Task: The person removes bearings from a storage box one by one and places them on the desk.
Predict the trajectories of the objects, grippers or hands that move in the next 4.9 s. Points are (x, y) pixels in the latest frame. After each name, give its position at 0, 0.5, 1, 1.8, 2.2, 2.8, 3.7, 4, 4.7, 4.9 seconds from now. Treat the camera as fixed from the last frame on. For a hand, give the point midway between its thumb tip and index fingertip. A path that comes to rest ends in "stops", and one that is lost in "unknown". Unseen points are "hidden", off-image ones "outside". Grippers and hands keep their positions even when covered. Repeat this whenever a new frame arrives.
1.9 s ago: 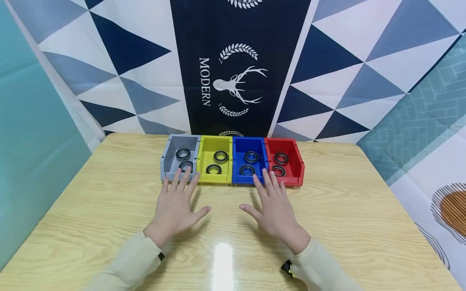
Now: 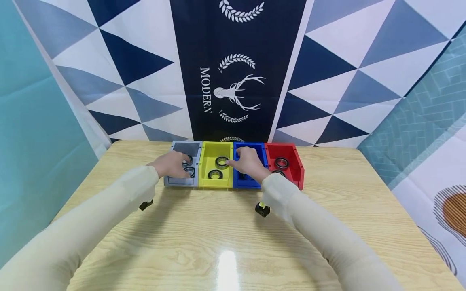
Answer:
black and steel ring bearing: (189, 171) (189, 171) (188, 172) (192, 167) (193, 166) (193, 167) (191, 165) (190, 166) (182, 175) (180, 178)
left hand: (197, 168) (198, 168) (200, 167) (199, 172) (198, 173) (199, 174) (203, 162) (202, 163) (194, 173) (192, 178)

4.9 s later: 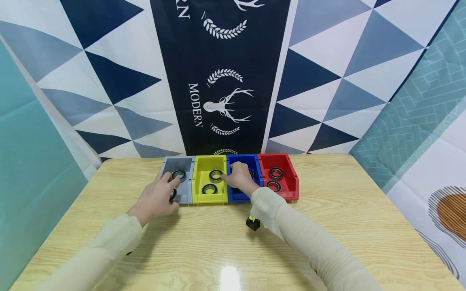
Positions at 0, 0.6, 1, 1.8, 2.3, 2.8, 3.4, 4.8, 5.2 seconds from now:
black and steel ring bearing: (172, 194) (160, 210) (152, 214) (151, 216) (151, 215) (150, 215) (150, 216) (150, 216) hidden
left hand: (184, 193) (171, 209) (165, 213) (162, 218) (163, 218) (162, 218) (166, 205) (192, 172) (194, 173)

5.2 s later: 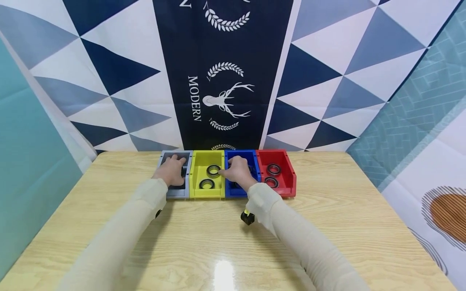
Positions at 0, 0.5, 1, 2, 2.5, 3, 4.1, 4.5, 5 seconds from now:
black and steel ring bearing: (182, 171) (182, 170) (183, 172) (184, 176) (183, 177) (182, 177) (175, 175) (170, 183) (164, 194)
left hand: (192, 169) (192, 169) (192, 170) (193, 174) (192, 175) (191, 179) (190, 175) (184, 184) (178, 196)

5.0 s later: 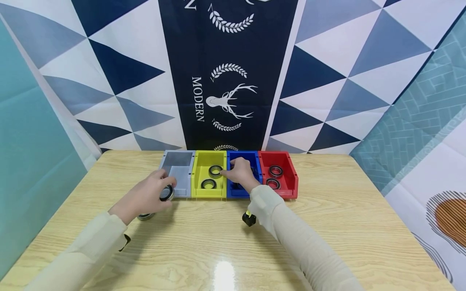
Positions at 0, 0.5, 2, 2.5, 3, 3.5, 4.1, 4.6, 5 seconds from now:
black and steel ring bearing: (166, 192) (160, 209) (168, 212) (168, 211) (165, 217) (165, 217) (165, 217) (165, 217) hidden
left hand: (180, 195) (173, 212) (181, 218) (183, 212) (200, 194) (207, 177) (219, 175) (222, 183) (221, 185)
right hand: (234, 167) (233, 167) (233, 167) (233, 168) (233, 172) (250, 159) (264, 172) stops

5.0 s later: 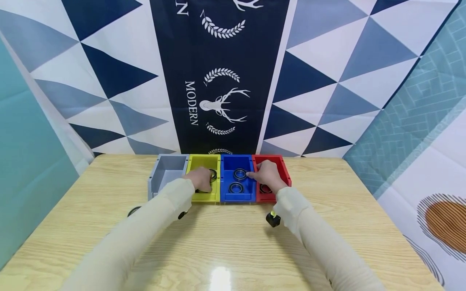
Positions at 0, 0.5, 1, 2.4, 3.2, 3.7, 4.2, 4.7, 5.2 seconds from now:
black and steel ring bearing: (200, 190) hidden hidden (214, 179) (210, 180) (207, 180) (206, 184) (203, 188) (200, 192)
left hand: (214, 188) (216, 191) (216, 191) (223, 179) (222, 179) (219, 179) (219, 184) (215, 188) (214, 192)

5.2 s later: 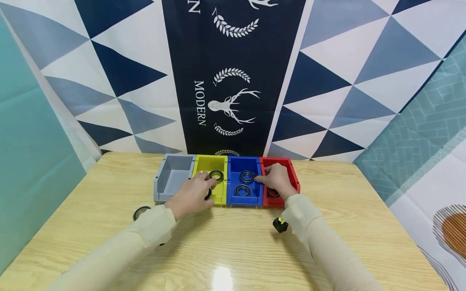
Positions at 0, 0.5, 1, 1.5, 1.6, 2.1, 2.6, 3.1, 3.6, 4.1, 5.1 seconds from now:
black and steel ring bearing: (208, 194) (203, 200) (199, 208) (192, 217) (192, 218) (189, 222) stops
left hand: (221, 194) (216, 201) (211, 211) (205, 221) (204, 223) (202, 228) (204, 226) (215, 206) (226, 185) (228, 175) (230, 180)

